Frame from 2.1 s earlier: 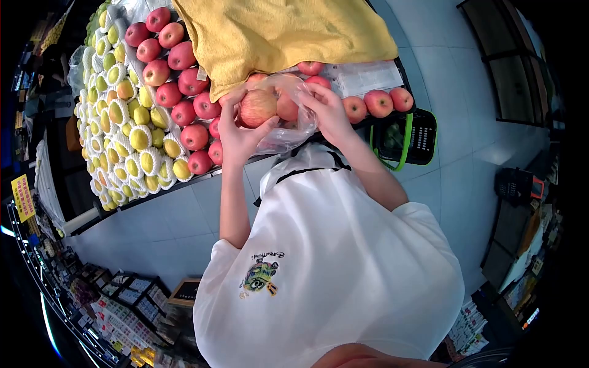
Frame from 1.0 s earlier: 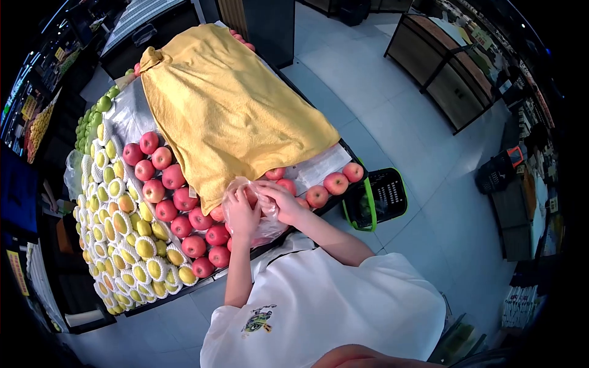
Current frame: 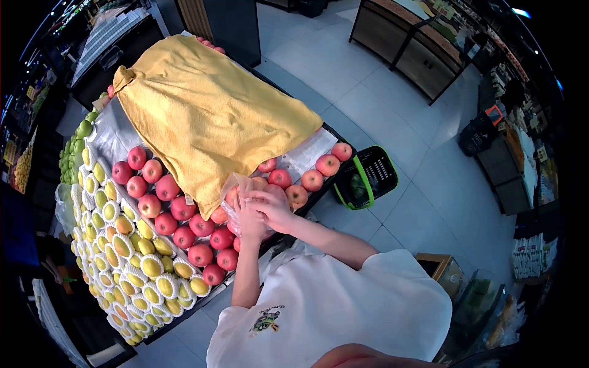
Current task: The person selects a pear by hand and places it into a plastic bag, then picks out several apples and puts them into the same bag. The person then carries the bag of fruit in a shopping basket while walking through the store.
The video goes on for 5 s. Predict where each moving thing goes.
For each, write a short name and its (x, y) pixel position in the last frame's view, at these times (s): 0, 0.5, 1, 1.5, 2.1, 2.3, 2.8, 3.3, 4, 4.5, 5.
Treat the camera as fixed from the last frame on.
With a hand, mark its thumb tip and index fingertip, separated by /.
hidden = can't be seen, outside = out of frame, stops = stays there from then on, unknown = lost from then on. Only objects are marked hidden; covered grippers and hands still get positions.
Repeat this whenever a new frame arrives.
striped red-orange apple: (237, 197) (235, 194) (241, 193) (244, 191) stops
pink and yellow apple: (341, 152) (341, 152) (341, 152) (341, 152) (341, 152) (341, 152) (341, 152) (341, 151) (358, 147) (368, 158) (366, 150)
left hand: (265, 206)/(259, 189) (256, 213)/(250, 200) (246, 210)/(243, 207) (231, 214)/(230, 213) (243, 213)/(231, 209) (239, 214)/(231, 214) (239, 211)/(232, 211) (237, 206)/(230, 205) (237, 203)/(233, 202) (237, 206)/(231, 204) (237, 209)/(230, 207)
right hand: (250, 203)/(243, 197) (243, 196)/(235, 193) (266, 216)/(259, 205) (336, 159)/(336, 155) (286, 168)/(286, 159) (274, 182)/(281, 170) (275, 182)/(281, 169) (338, 145)/(351, 139) (370, 139)/(354, 137) (359, 143)/(362, 156) (381, 136)/(357, 140)

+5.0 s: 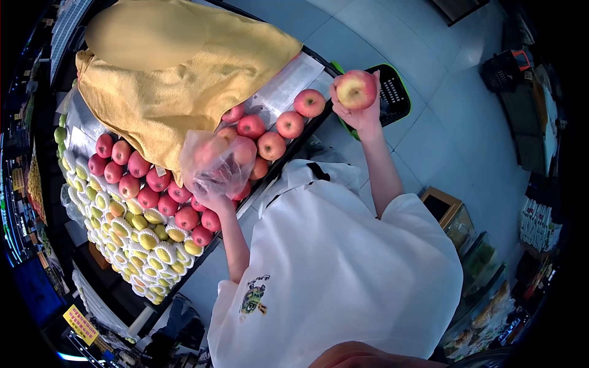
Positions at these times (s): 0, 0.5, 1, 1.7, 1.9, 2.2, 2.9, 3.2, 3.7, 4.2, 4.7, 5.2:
clear plastic bag: (217, 164) (218, 164) (213, 164) (194, 178) (190, 184) (185, 190) stops
pink and yellow apple: (356, 90) (326, 79) (324, 80) (323, 84) stops
red apple: (105, 145) (105, 145) (105, 145) (105, 145) (105, 145) (105, 145) (95, 163) (135, 196) (178, 211) (193, 229) (199, 228) (203, 227)
left hand: (202, 177)/(197, 173) (200, 178)/(203, 175) (204, 179)/(197, 174) (201, 191)/(193, 184) (190, 193)/(183, 188) (140, 175)/(130, 173) (98, 173)/(87, 167) (122, 217)/(127, 185) (161, 235)/(174, 201) (213, 231)/(170, 227) (214, 239)/(171, 237) (217, 245)/(179, 237)
right hand: (378, 71)/(339, 78) (313, 78)/(334, 75) (310, 82)/(330, 74) (314, 83)/(329, 66) (317, 86)/(331, 68) (323, 97)/(336, 80) (316, 131)/(328, 112) (303, 126)/(313, 107) (250, 163)/(252, 145) (186, 244)/(178, 221) (195, 213)/(190, 216) (197, 215)/(186, 225)

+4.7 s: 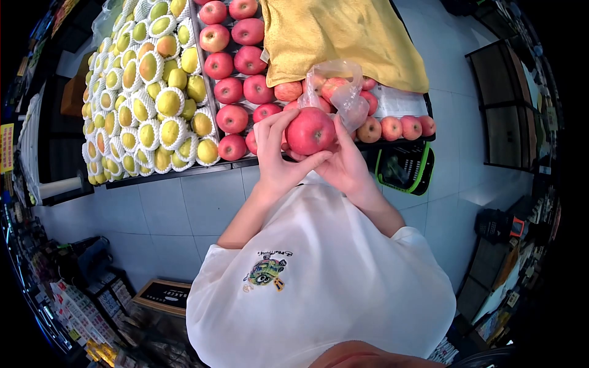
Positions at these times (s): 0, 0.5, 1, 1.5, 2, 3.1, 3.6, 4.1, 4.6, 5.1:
clear plastic bag: (337, 92) (337, 92) (337, 92) (337, 92) (336, 95) (346, 107) (353, 103) (346, 103) (349, 105) (344, 107)
red apple: (311, 132) (320, 133) (320, 128) (321, 128) (288, 112) (334, 105) (351, 125) (350, 123) (348, 121) (351, 133)
left hand: (325, 154)/(293, 109) (322, 161)/(292, 119) (321, 155)/(291, 110) (333, 161)/(304, 106) (290, 120)/(268, 93) (343, 104)/(333, 87) (350, 136)/(362, 116) (339, 130)/(357, 121) (341, 122)/(342, 109) (307, 68)/(314, 65)
right hand: (340, 115)/(308, 113) (343, 118)/(307, 115) (348, 112)/(311, 111) (349, 122)/(308, 118) (353, 100)/(373, 89) (367, 130)/(377, 120) (377, 116)/(388, 107) (377, 111)/(393, 99) (387, 103)/(396, 95) (393, 106)/(397, 97)

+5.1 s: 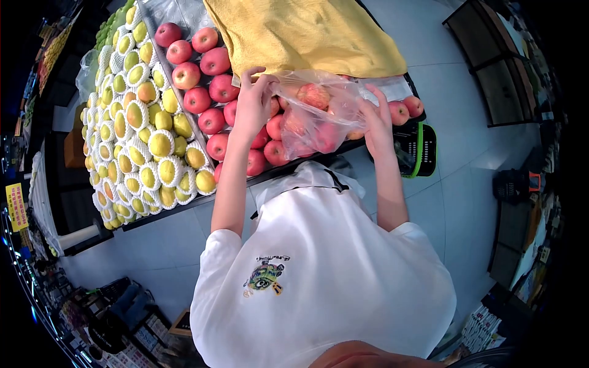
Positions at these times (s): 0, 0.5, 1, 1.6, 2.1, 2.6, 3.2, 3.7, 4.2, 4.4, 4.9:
clear plastic bag: (316, 113) (327, 102) (353, 93) (339, 75) (331, 85) (314, 91) (305, 91) (308, 91) (308, 86) stops
left hand: (271, 85)/(275, 81) (284, 60)/(290, 60) (302, 47)/(308, 44) (276, 54)/(282, 51) (269, 73)/(273, 69) (217, 129)/(212, 121) (247, 156)/(242, 153) (226, 152)/(213, 145) (224, 145)/(210, 137) (209, 105)/(193, 99) (177, 30)/(157, 24)
right hand: (363, 99)/(366, 88) (382, 85)/(371, 75) (412, 71)/(409, 61) (407, 51)/(398, 40) (380, 60)/(370, 52) (355, 72)/(344, 62) (335, 99)/(329, 87) (342, 107)/(347, 97) (291, 155)/(289, 142) (291, 157)/(288, 143) (292, 150)/(289, 138)

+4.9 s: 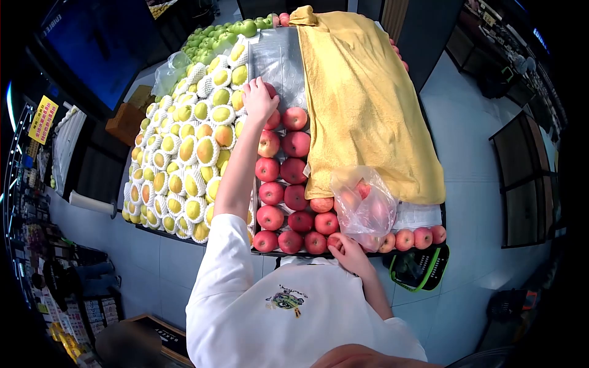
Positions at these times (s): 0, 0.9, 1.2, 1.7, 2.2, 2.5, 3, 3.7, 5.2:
dark red apple: (266, 92) (284, 122) (306, 196) (316, 233) (318, 225) (318, 174) (271, 91) hidden (269, 95)
left hand: (276, 98)/(260, 81) (291, 139)/(272, 105) (309, 228)/(297, 162) (302, 267)/(319, 198) (310, 258)/(314, 194) (328, 187)/(311, 156) (283, 97)/(264, 79) (282, 106)/(268, 94) (302, 251)/(293, 235)
right hand: (331, 248)/(332, 238) (330, 246)/(332, 236) (330, 246)/(332, 238) (327, 251)/(328, 239) (325, 251)/(328, 238) (325, 250)/(328, 240) (327, 247)/(330, 238) (326, 248)/(327, 239) (328, 264)/(330, 255)

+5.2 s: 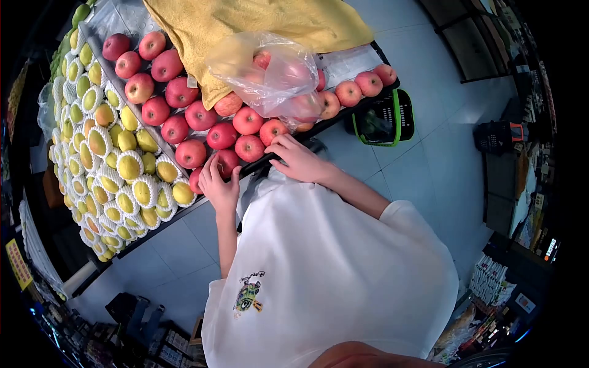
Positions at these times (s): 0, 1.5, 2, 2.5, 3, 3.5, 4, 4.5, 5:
red apple with pale yellow top: (317, 80) (317, 80) (317, 80) (315, 76) (315, 75) (365, 49) (372, 49) (368, 51) (304, 35)
left hand: (239, 167)/(217, 156) (351, 113)/(348, 109) (352, 98)/(350, 92) (328, 90)/(327, 85) (326, 92)/(323, 86) (325, 93)/(322, 86) (330, 94)/(329, 87) (331, 98)/(325, 85) (323, 106)/(316, 90)
right hand: (274, 164)/(269, 152) (384, 71)/(397, 67) (381, 70)/(393, 66) (319, 88)/(322, 71) (318, 89)/(321, 68) (381, 43)/(357, 43) (380, 47)/(366, 44) (390, 46)/(357, 43) (328, 38)/(304, 15)

